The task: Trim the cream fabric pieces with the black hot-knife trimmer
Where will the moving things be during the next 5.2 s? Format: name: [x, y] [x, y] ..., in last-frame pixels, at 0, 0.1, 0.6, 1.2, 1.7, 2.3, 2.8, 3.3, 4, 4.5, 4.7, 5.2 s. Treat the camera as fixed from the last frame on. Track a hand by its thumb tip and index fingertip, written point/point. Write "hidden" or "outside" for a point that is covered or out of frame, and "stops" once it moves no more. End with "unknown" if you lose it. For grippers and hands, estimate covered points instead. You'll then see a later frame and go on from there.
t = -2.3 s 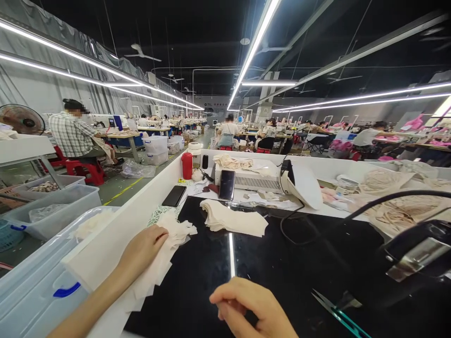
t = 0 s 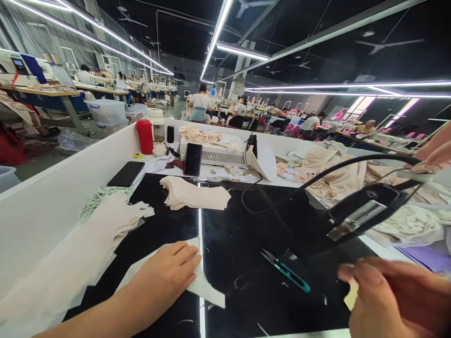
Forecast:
cream fabric piece: [195, 282] [198, 285] [202, 299] [201, 304] [201, 304] [201, 303] [199, 304] stops
black hot-knife trimmer: [357, 214] [357, 214] [276, 201] [237, 194] [242, 193] [240, 195] [238, 198] [236, 197] [234, 197] stops
left hand: [195, 269]/[200, 262] [197, 272]/[201, 264] [204, 273]/[207, 264] [200, 281]/[207, 271] [201, 280]/[205, 268] [201, 277]/[203, 269] [199, 279]/[202, 271] [200, 283]/[205, 268] [196, 282]/[204, 272] stops
right hand: [292, 285]/[278, 248] [310, 257]/[297, 223] [258, 215]/[265, 195] [231, 206]/[238, 193] [237, 205]/[243, 187] [235, 206]/[240, 190] [229, 212]/[235, 194] [229, 211]/[235, 194] [229, 210]/[234, 194] [226, 210]/[233, 195] [224, 207]/[230, 202] [224, 212]/[230, 197]

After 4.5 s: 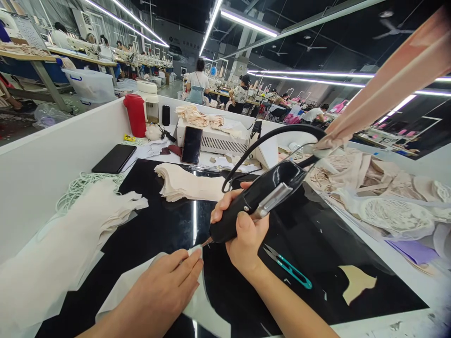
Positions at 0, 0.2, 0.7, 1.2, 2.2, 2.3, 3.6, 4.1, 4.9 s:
cream fabric piece: [198, 303] [198, 303] [197, 303] [198, 302] [197, 302] [197, 303] [189, 279] [154, 258] [156, 258]
black hot-knife trimmer: [256, 199] [255, 199] [255, 199] [254, 199] [254, 197] [253, 198] [309, 210] [328, 249] [317, 242]
left hand: [194, 276]/[201, 267] [193, 274]/[201, 267] [193, 275]/[202, 264] [193, 277]/[201, 264] [188, 278]/[200, 262] [188, 279]/[200, 263] [187, 257]/[193, 244] [211, 304]/[216, 288] [208, 302]/[212, 284]
right hand: [237, 209]/[242, 190] [233, 205]/[238, 197] [234, 212]/[239, 192] [234, 212]/[239, 189] [229, 211]/[234, 199] [229, 213]/[233, 198] [268, 235]/[272, 209] [294, 272]/[292, 230] [277, 262]/[284, 224]

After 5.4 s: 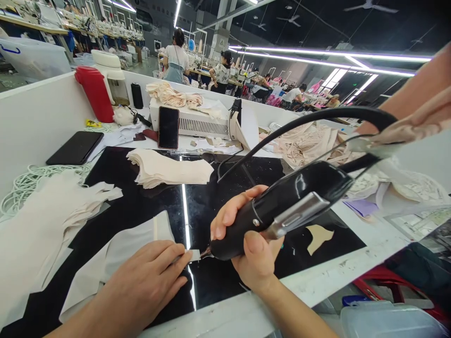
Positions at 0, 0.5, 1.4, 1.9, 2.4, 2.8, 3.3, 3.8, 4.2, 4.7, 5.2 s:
black hot-knife trimmer: [278, 208] [281, 209] [272, 197] [252, 198] [265, 201] [267, 209] [261, 211] [261, 209] [273, 215] [279, 216] [276, 214]
left hand: [189, 277]/[193, 256] [177, 257]/[186, 258] [173, 260]/[180, 266] [173, 259]/[180, 268] [170, 257]/[179, 269] [174, 257]/[180, 266] [175, 255]/[183, 260] [174, 256]/[181, 262] [172, 255]/[181, 261] [173, 254]/[182, 260] [176, 254]/[183, 258]
right hand: [246, 235]/[254, 198] [246, 230]/[255, 196] [241, 209]/[249, 186] [217, 210]/[230, 189] [234, 212]/[244, 191] [235, 226]/[243, 197] [227, 231]/[237, 199] [226, 224]/[238, 197] [238, 231]/[248, 201] [244, 235]/[252, 202] [239, 230]/[252, 200]

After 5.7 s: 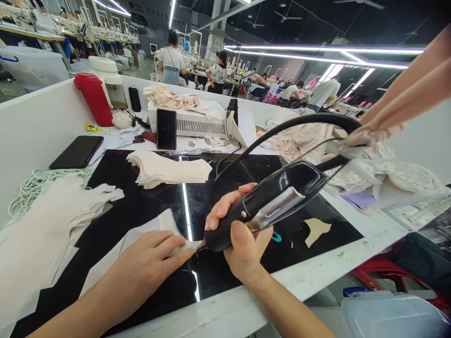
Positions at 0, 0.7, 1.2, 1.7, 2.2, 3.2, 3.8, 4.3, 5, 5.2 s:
cream fabric piece: [135, 234] [135, 235] [135, 236] [136, 234] [171, 250] [169, 268] [170, 269] [169, 269] [166, 271] [166, 272]
black hot-knife trimmer: [264, 204] [265, 201] [263, 201] [260, 200] [260, 171] [245, 177] [249, 177] stops
left hand: [175, 255]/[195, 251] [170, 252]/[193, 247] [170, 253]/[193, 246] [175, 254]/[195, 248] [152, 259]/[167, 254] [186, 246]/[198, 219] [188, 247]/[199, 218] [188, 248]/[197, 220] [182, 248]/[193, 229] [183, 248]/[194, 228]
right hand: [229, 220]/[242, 193] [234, 218]/[244, 191] [229, 217]/[241, 191] [229, 213]/[240, 193] [239, 174]/[248, 169] [220, 182]/[232, 172] [225, 183]/[233, 178] [225, 185]/[233, 178] stops

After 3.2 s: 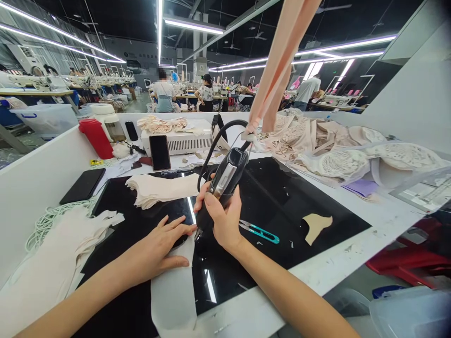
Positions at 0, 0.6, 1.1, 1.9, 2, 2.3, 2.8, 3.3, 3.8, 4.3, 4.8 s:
cream fabric piece: [173, 286] [173, 287] [173, 287] [170, 290] [170, 290] [170, 290] [170, 293] [168, 292] [167, 292] [168, 296] [176, 302]
black hot-knife trimmer: [223, 185] [226, 185] [226, 187] [225, 187] [224, 186] [224, 186] [226, 190] [222, 192] [220, 191] [220, 200] [233, 190]
left hand: [188, 262]/[197, 233] [190, 263]/[198, 231] [190, 263]/[197, 233] [184, 264]/[194, 243] [185, 263]/[194, 242] [185, 265]/[194, 243] [184, 264]/[194, 242] [179, 262]/[191, 241] [180, 261]/[191, 242] [180, 262]/[195, 237] [175, 280]/[182, 273]
right hand: [201, 193]/[213, 183] [204, 194]/[214, 188] [204, 196]/[214, 188] [201, 197]/[212, 189] [201, 197]/[212, 188] [201, 196]/[212, 189] [201, 201]/[210, 191] [193, 208]/[208, 196] [190, 207]/[207, 194] [188, 215]/[204, 199] [209, 202]/[218, 191]

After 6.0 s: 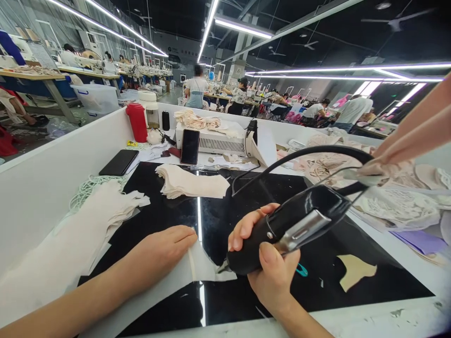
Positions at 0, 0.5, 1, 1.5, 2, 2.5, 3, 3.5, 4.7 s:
cream fabric piece: [180, 273] [176, 278] [181, 279] [180, 278] [180, 278] [179, 277] [180, 279] [179, 283] [158, 255]
black hot-knife trimmer: [289, 227] [281, 209] [243, 186] [242, 188] [247, 195] [261, 198] [255, 198] [257, 200] [307, 227]
left hand: [178, 245]/[197, 242] [175, 246]/[196, 246] [177, 249]/[199, 247] [179, 246]/[198, 245] [174, 246]/[198, 248] [187, 251]/[198, 253] [188, 258]/[201, 259] [183, 258]/[199, 261] [196, 278]/[211, 278]
right hand: [260, 241]/[265, 214] [257, 215]/[263, 198] [223, 187]/[234, 177] [221, 188]/[232, 180] [226, 196]/[236, 186] [239, 199]/[249, 189] [232, 202]/[241, 191] [232, 205]/[243, 193] [272, 240]/[278, 214]

